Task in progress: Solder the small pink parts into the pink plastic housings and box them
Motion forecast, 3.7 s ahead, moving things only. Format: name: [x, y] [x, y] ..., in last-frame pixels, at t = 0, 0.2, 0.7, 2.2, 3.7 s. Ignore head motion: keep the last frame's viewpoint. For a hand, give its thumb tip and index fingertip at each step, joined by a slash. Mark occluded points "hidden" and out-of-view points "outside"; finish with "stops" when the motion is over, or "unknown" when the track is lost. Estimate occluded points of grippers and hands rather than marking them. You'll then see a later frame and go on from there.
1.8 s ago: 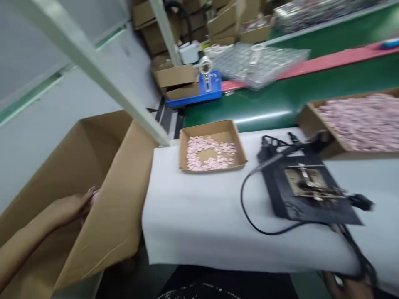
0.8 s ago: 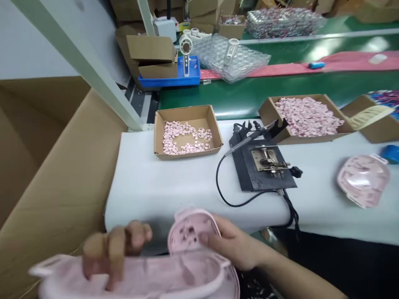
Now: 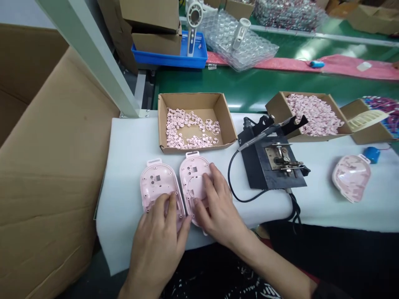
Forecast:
left hand: [185, 215]/[175, 195] [168, 204]/[171, 190] [141, 182]/[144, 174] [183, 180]/[184, 182] [153, 173]/[164, 165]
right hand: [196, 201]/[202, 175] [203, 199]/[201, 173] [190, 140]/[188, 143] [190, 169]/[190, 172] [168, 178]/[164, 177]

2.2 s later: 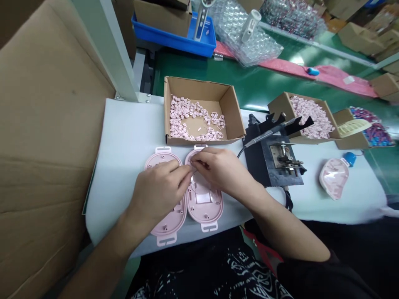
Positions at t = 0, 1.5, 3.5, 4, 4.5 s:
soldering iron: [265, 135] [265, 135] [265, 135] [283, 156] [251, 190]
left hand: [190, 172]/[189, 174] [162, 162]/[171, 154] [252, 132]/[236, 135] [325, 176]/[297, 196] [196, 173]/[198, 167]
right hand: [196, 160]/[195, 164] [180, 168]/[174, 167] unknown

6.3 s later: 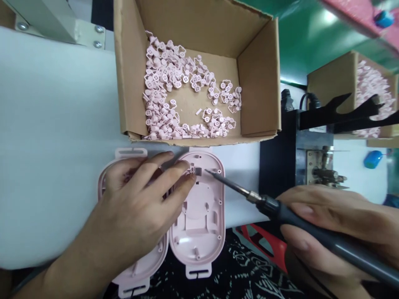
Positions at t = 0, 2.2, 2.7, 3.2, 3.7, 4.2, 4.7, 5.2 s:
soldering iron: [299, 226] hidden [185, 226] [184, 221] [184, 217] [188, 216] [187, 216] [184, 217]
left hand: [182, 194]/[194, 178] [163, 203]/[175, 188] [125, 210]/[123, 200] [125, 207]/[123, 198] stops

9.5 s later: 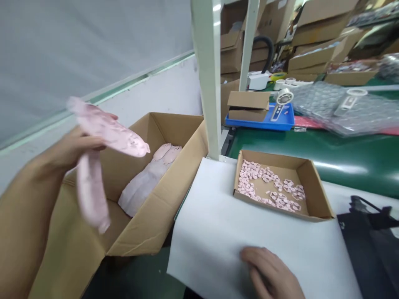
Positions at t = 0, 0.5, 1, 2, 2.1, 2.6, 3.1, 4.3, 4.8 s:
pink oval plastic housing: hidden hidden [234, 227] [234, 218] stops
pink oval plastic housing: hidden outside [298, 250] [277, 239] [277, 239] [282, 252] [278, 253] stops
small pink plastic part: hidden hidden hidden [278, 186] [277, 205] [272, 223] [272, 224] [275, 220] hidden
right hand: [251, 263]/[241, 258] outside/[225, 278] [320, 269]/[307, 246] [273, 187]/[278, 186] [275, 206]/[277, 204] [286, 236]/[269, 223] [279, 224]/[269, 215] [290, 232]/[280, 227] [283, 226]/[273, 218]

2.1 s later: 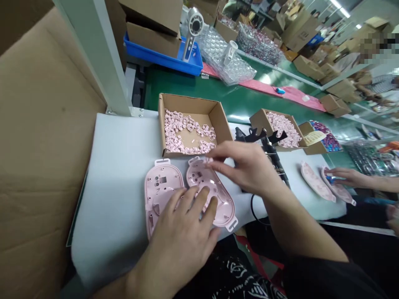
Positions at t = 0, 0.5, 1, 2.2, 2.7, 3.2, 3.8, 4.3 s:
pink oval plastic housing: [211, 193] [211, 199] [207, 200] stops
small pink plastic part: [208, 160] [199, 178] [200, 178] [200, 173] hidden hidden hidden hidden
left hand: [217, 223]/[216, 199] [215, 222]/[208, 215] [198, 193]/[198, 186] [196, 190]/[201, 178] [192, 190]/[199, 178] [190, 184]/[201, 173] [187, 189]/[196, 181] [148, 182]/[152, 171]
right hand: [206, 163]/[207, 160] [211, 183]/[198, 179] [204, 175]/[195, 171] [211, 177]/[204, 177] [209, 176]/[201, 173] [207, 133]/[197, 130] [183, 129]/[184, 134] [169, 170]/[165, 169]

